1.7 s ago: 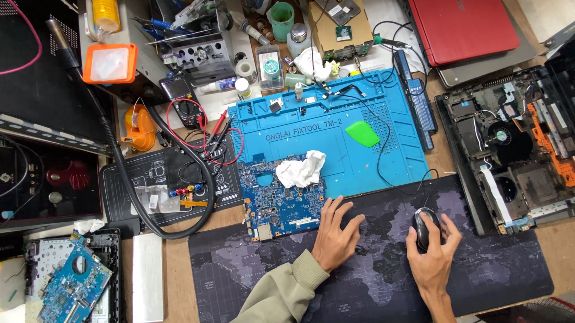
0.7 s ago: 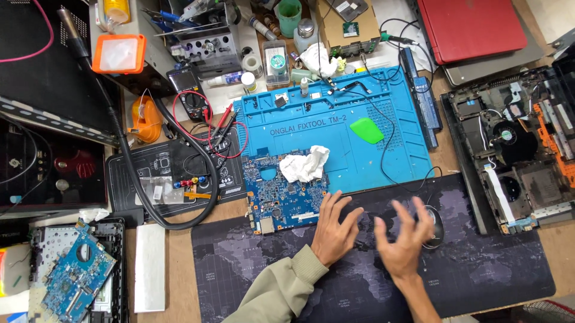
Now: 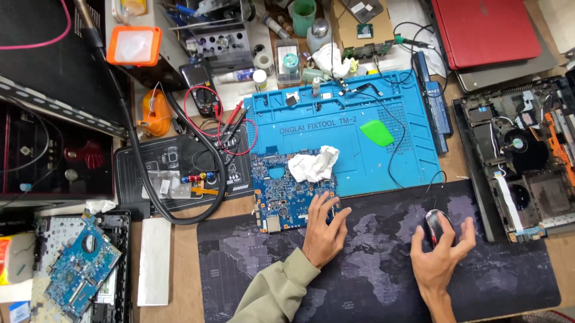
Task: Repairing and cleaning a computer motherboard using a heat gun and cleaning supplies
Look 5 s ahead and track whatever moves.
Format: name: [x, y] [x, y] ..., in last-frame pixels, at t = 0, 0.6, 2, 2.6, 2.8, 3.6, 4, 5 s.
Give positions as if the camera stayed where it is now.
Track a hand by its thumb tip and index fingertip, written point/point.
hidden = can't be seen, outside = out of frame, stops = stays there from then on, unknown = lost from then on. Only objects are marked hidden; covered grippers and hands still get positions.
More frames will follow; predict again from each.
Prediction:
right hand: [422, 229]/[441, 217] [424, 229]/[431, 216] stops

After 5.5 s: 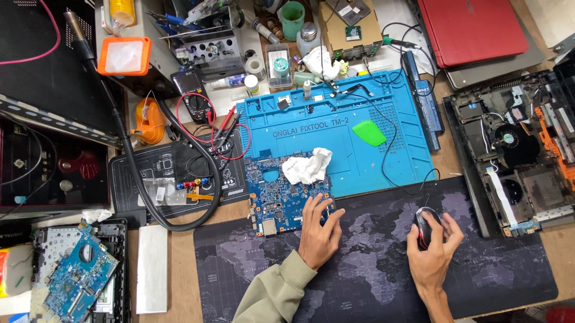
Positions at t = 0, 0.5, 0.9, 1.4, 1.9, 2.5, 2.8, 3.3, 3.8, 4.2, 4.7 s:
black wired computer mouse: [428, 228] [434, 228] [442, 223] stops
left hand: [337, 219]/[342, 211] [338, 219]/[342, 211] [338, 219]/[342, 211] [314, 205]/[317, 196] [277, 173]/[282, 167] [250, 165]/[253, 157] stops
right hand: [414, 228]/[424, 215] [422, 228]/[433, 215] [432, 226]/[443, 210] [416, 214]/[435, 199] [299, 177]/[294, 170] [316, 173]/[299, 166] [311, 173]/[295, 167] [308, 177]/[293, 166] [307, 167]/[309, 166] [305, 176]/[311, 178] [309, 160]/[306, 154]

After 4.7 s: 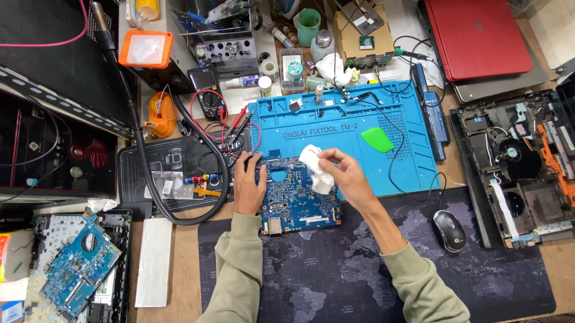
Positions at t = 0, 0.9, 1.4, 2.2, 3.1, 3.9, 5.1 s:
crumpled white tissue: [317, 169] [318, 174] [314, 167] [314, 167] [315, 160] [313, 162] [306, 161]
right hand: [320, 164]/[317, 157] [317, 167]/[312, 164] [310, 166]/[313, 159] [314, 163]/[314, 160] [316, 160]/[314, 153] [312, 162]/[311, 157] [307, 163]/[304, 161]

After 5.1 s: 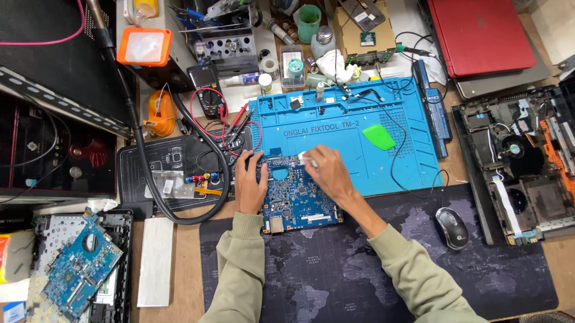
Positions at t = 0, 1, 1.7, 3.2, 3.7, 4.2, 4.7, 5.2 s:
crumpled white tissue: [307, 159] [302, 163] [306, 159] [307, 157] [320, 149] [307, 153] [301, 159] [297, 161]
right hand: [308, 161]/[305, 159] [302, 165]/[298, 163] [308, 161]/[305, 159] [307, 161]/[305, 158] [320, 150]/[320, 147] [303, 160]/[302, 155] [300, 163]/[301, 160] [294, 165]/[295, 164]

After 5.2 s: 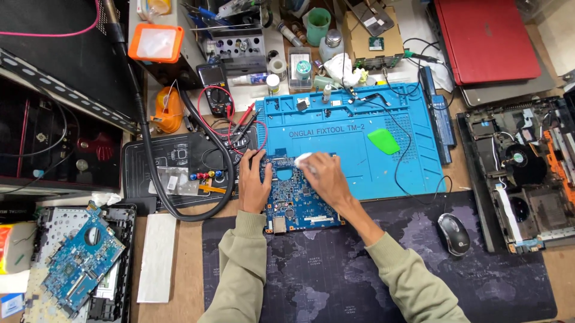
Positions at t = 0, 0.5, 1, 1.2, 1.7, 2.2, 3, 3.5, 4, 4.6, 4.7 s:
crumpled white tissue: [304, 161] [308, 158] [303, 162] [309, 158] [304, 162] [303, 163] [373, 128] [381, 134] stops
purple toothbrush: hidden hidden hidden hidden hidden hidden hidden hidden hidden outside [264, 6]
right hand: [300, 166]/[301, 165] [310, 160]/[309, 158] [302, 167]/[302, 165] [311, 160]/[310, 158] [306, 166]/[305, 163] [304, 168]/[303, 166] [368, 130]/[374, 117] [269, 105]/[265, 96] [253, 62]/[218, 54] [248, 42]/[224, 13] [256, 36]/outside

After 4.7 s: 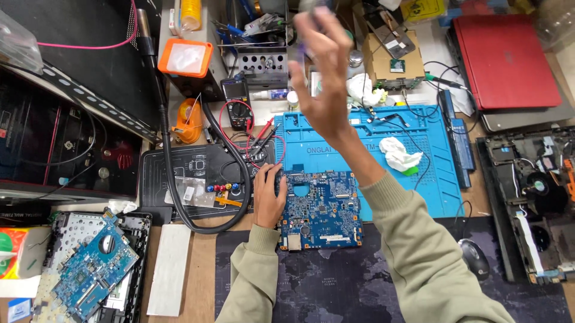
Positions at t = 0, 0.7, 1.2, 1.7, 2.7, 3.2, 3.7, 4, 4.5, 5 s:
purple toothbrush: [304, 31] [350, 178] [354, 192] [335, 208] [350, 198] [339, 213] [359, 197] [336, 205] [352, 184] [360, 188]
right hand: [292, 59]/[302, 22] [359, 193]/[352, 185] [366, 211]/[354, 195] [350, 223]/[335, 211] [358, 213]/[347, 201] [349, 224]/[336, 213] [365, 208]/[352, 197] [349, 216]/[336, 207] [362, 199]/[351, 187] [372, 203]/[360, 192]

